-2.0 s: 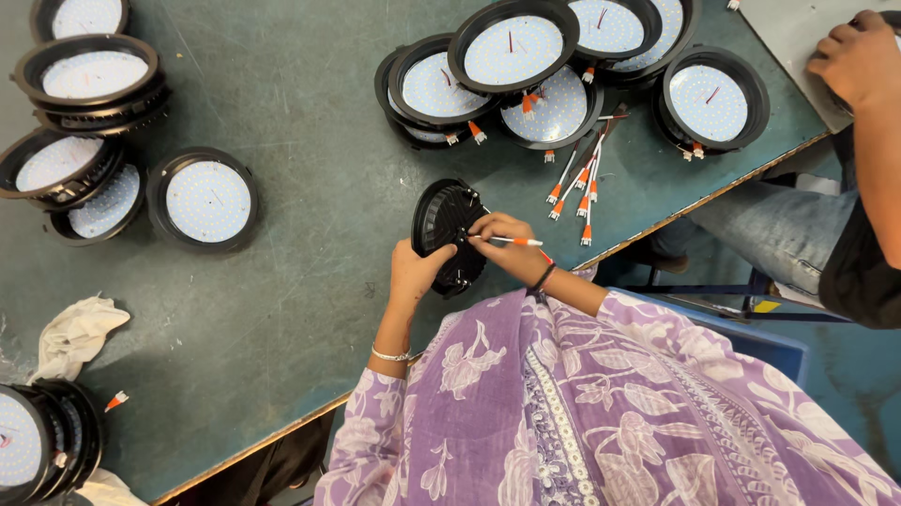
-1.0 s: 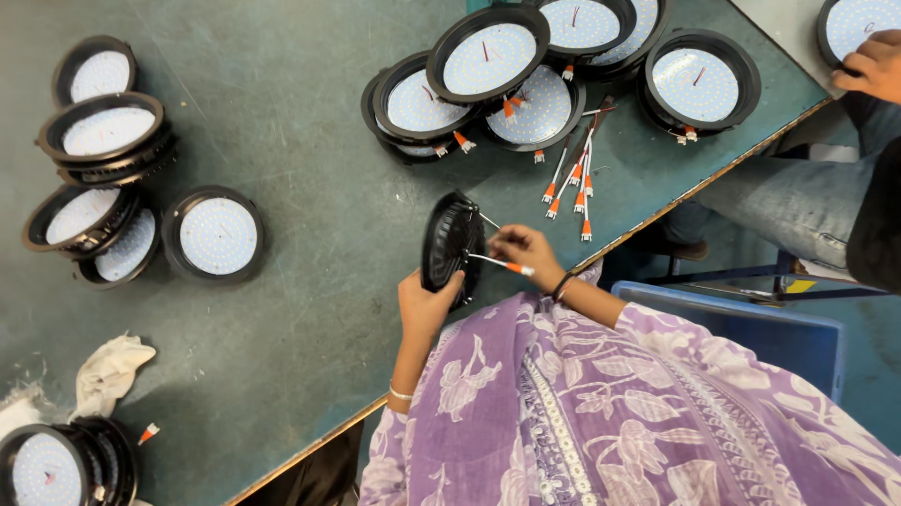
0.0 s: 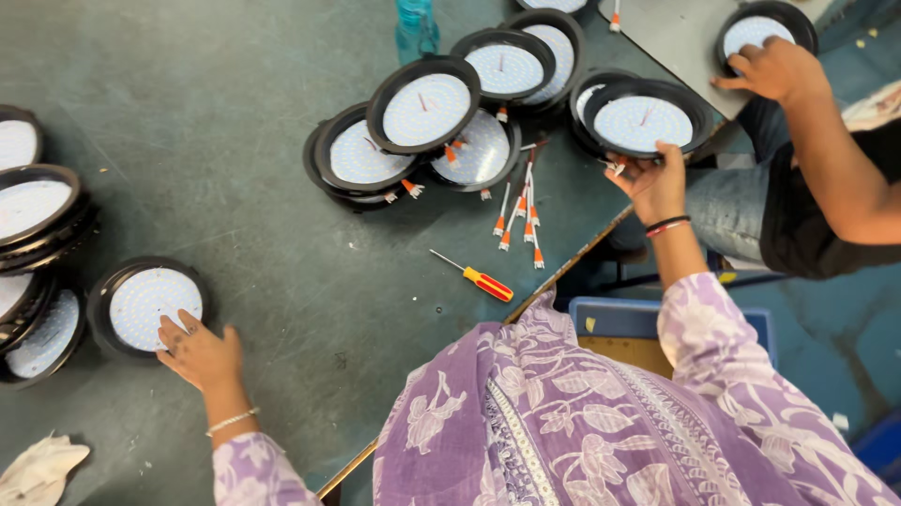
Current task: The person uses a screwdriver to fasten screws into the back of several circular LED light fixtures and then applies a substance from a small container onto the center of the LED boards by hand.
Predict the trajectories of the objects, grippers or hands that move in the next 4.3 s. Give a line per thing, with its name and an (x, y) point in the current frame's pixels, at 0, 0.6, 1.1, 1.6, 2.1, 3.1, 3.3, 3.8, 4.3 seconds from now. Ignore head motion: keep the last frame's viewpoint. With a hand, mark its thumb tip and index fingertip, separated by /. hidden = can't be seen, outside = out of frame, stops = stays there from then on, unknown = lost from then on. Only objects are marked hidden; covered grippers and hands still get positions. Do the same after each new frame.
round black LED fixture: (645, 121) (619, 112) stops
round black LED fixture: (151, 308) (167, 317) (332, 308) (347, 315) (355, 314) (356, 308) stops
yellow and red screwdriver: (476, 277) (476, 277) (476, 277) (460, 289) (439, 310) (427, 305) (429, 303) (423, 301) (428, 307)
left hand: (228, 321)/(181, 304) (226, 324)/(213, 327) (314, 303)/(321, 313) (367, 327)/(359, 320) (371, 332)/(364, 321) (367, 325)/(363, 324) (367, 324)/(363, 321) stops
right hand: (661, 142)/(634, 138) (673, 127)/(651, 145) (500, 249)/(504, 239) (467, 296)/(452, 286) (441, 326)/(439, 313) (432, 303)/(431, 305) (450, 317)/(437, 312) (425, 298)/(425, 298) (427, 299)/(426, 311)

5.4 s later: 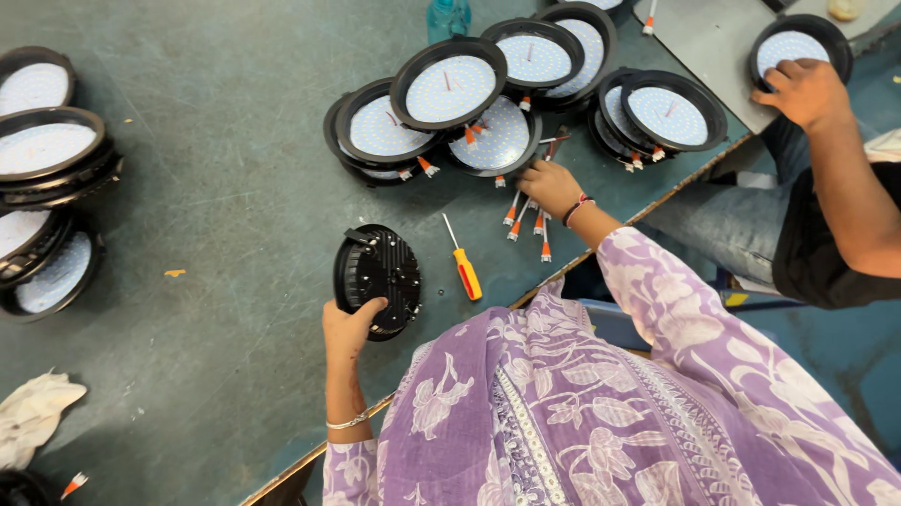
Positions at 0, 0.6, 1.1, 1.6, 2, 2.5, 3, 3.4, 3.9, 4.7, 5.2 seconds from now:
round black LED fixture: (377, 281) (396, 285) (399, 286) (400, 284) (399, 285) (404, 279) (474, 235) (658, 135) (666, 115) (667, 107) (667, 107)
round black LED fixture: (31, 87) (31, 87) (31, 87) (31, 87) (31, 87) (31, 87) (31, 87) (31, 87) (31, 87) (136, 119) (366, 264)
round black LED fixture: (39, 146) (39, 146) (39, 146) (39, 146) (39, 146) (39, 146) (39, 146) (39, 146) outside (54, 222) (199, 347)
white wire with orange connector: hidden (505, 227) (463, 252) (458, 284) (457, 266) (451, 278) hidden hidden hidden hidden hidden
left hand: (380, 302)/(374, 297) (396, 305)/(391, 296) (400, 305)/(396, 296) (402, 305)/(398, 299) (402, 304)/(397, 297) (409, 299)/(400, 296) (446, 278)/(469, 251) (249, 231)/(220, 193) (39, 122)/outside (140, 179)/(124, 164) (310, 305)/(307, 297)
right hand: (531, 189)/(520, 186) (474, 242)/(471, 236) (430, 276)/(433, 270) (422, 288)/(431, 286) (431, 277)/(442, 281) (434, 284)/(435, 277) (522, 242)/(488, 240) (672, 168)/(653, 149) (667, 125)/(667, 143) (686, 133)/(676, 141) (540, 235)/(537, 232)

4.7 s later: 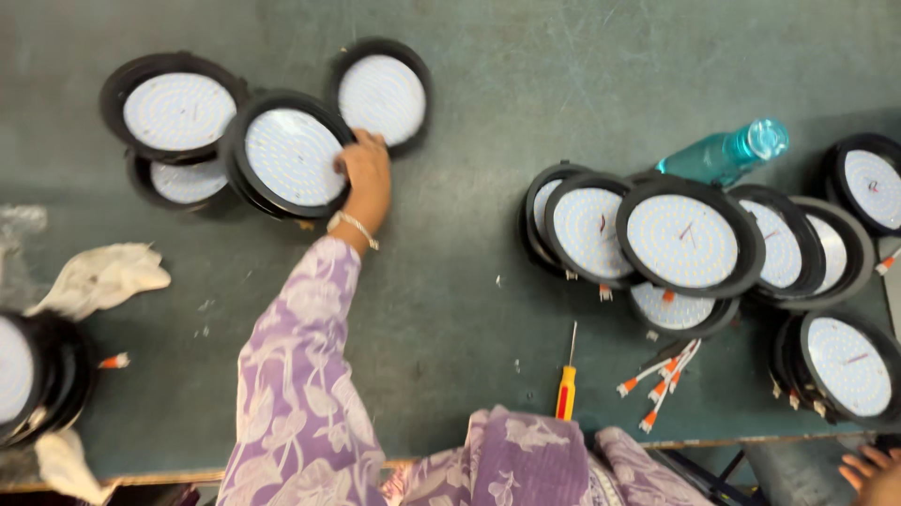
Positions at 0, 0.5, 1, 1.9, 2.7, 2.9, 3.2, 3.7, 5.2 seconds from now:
round black LED fixture: (380, 96) (490, 327) (516, 372) (512, 382) (516, 384) (516, 384) (520, 386) (516, 381) (522, 387)
round black LED fixture: (291, 155) (363, 349) (380, 368) stops
yellow and red screwdriver: (569, 375) (569, 375) (597, 400) (571, 424) (571, 424) (573, 427) (584, 422) (612, 450) (603, 411)
left hand: (370, 156)/(366, 138) (449, 351)/(451, 343) (519, 380)/(498, 382) (518, 416)/(514, 406) (518, 415)/(516, 404) (519, 416)/(518, 407) (522, 419)/(516, 408) (520, 406)/(510, 396) (523, 408)/(517, 394)
right hand: (888, 423)/(866, 418) (677, 414)/(672, 407) (617, 432)/(608, 407) (592, 466)/(594, 456) (580, 452)/(579, 442) (586, 437)/(581, 439) (595, 455)/(592, 445) (617, 476)/(617, 470) (559, 403)/(571, 406)

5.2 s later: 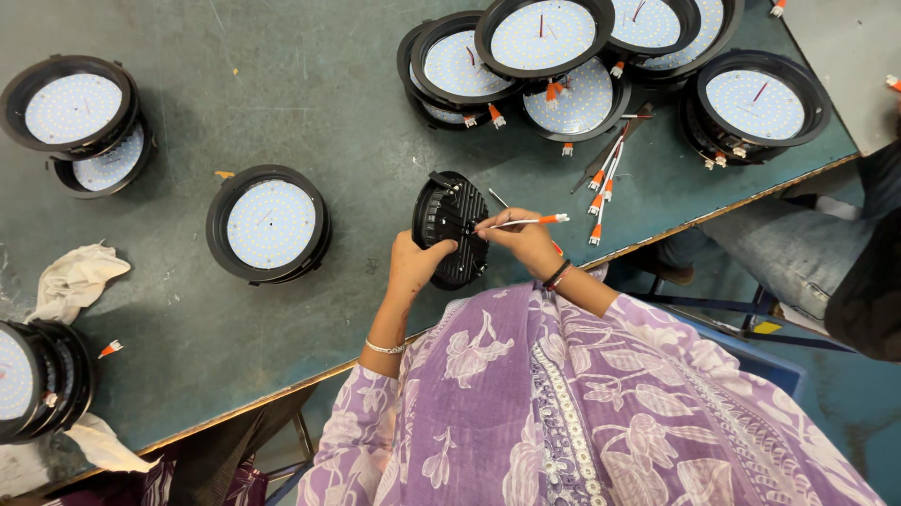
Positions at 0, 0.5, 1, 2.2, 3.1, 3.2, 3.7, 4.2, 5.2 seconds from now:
round black LED fixture: (450, 231) (452, 231) (456, 231) (586, 190) (757, 97) (760, 95) stops
round black LED fixture: (268, 224) (268, 224) (268, 224) (268, 224) (294, 227) (290, 219) (411, 210) (450, 237) (459, 239)
yellow and red screwdriver: (524, 218) (524, 218) (524, 218) (524, 218) (524, 218) (524, 218) (524, 218) (521, 257) (511, 255)
white wire with orange connector: (529, 221) (522, 218) (513, 226) hidden (715, 133) stops
left hand: (452, 244)/(446, 236) (452, 245)/(447, 237) (455, 246)/(450, 238) (540, 228)/(569, 203) (330, 243)/(313, 231) (317, 231)/(301, 224) (378, 209)/(369, 214) (444, 245)/(438, 231) (449, 246)/(445, 246)
right hand: (487, 231)/(498, 229) (482, 229)/(492, 229) (479, 237)/(492, 237) (632, 206)/(631, 174) (829, 103)/(832, 120) (825, 111)/(834, 127) (561, 234)/(573, 213) (540, 266)/(530, 259) (520, 271)/(516, 263)

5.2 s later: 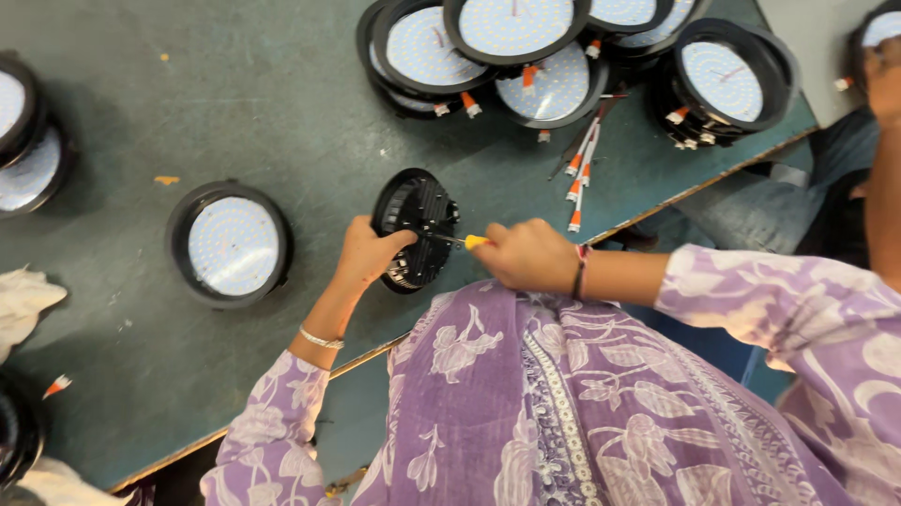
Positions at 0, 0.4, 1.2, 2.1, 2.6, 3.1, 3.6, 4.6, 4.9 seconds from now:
round black LED fixture: (415, 231) (430, 220) (411, 217) (406, 215) (402, 221) (393, 229) (390, 229) (414, 219) (487, 170)
yellow and red screwdriver: (473, 242) (476, 230) (843, 44) (508, 203) stops
white wire with orange connector: hidden hidden hidden hidden (562, 172) (477, 204) (465, 231) (465, 236) (503, 215)
left hand: (410, 236)/(406, 236) (415, 229)/(412, 227) (402, 221)/(395, 224) (403, 222)/(396, 223) (401, 227)/(395, 230) (396, 231)/(391, 232) (393, 230)/(391, 228) (410, 229)/(401, 229) (469, 220)/(487, 191)
right hand: (484, 258)/(479, 250) (479, 231)/(474, 232) (770, 125)/(775, 111) (587, 124)/(579, 119) (520, 180)/(518, 179) (436, 220)/(447, 218) (423, 233)/(444, 236) (455, 209)/(447, 193) (535, 171)/(518, 151)

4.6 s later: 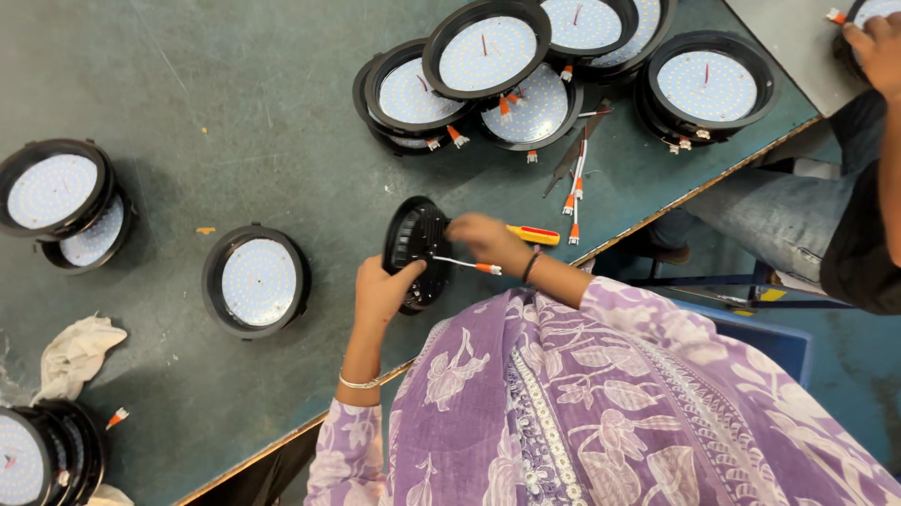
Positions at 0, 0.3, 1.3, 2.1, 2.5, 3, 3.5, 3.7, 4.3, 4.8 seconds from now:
round black LED fixture: (418, 254) (478, 207) (717, 76) (710, 81) stops
round black LED fixture: (258, 281) (258, 281) (244, 275) (402, 259) (405, 261) (410, 260) (401, 262) (404, 257) (426, 241) (424, 245)
yellow and red screwdriver: (521, 232) (521, 232) (521, 232) (490, 256) (471, 271) (476, 262) (491, 257) (519, 218) stops
white wire with orange connector: (472, 264) (506, 242) (676, 134) stops
left hand: (419, 263)/(410, 263) (473, 250)/(487, 221) (286, 276)/(266, 273) (399, 260)/(392, 251) (403, 269)/(400, 268) (408, 269)/(406, 263) (397, 263)/(393, 260) (398, 260)/(397, 256) (422, 245)/(418, 243) (421, 251)/(417, 250)
right hand: (460, 240)/(451, 225) (530, 199)/(514, 181) (795, 93)/(777, 97) (501, 264)/(492, 252) (478, 279)/(470, 271) (477, 257)/(473, 262) (504, 273)/(497, 267) (520, 238)/(519, 230) (594, 147)/(581, 141) (512, 205)/(521, 204)

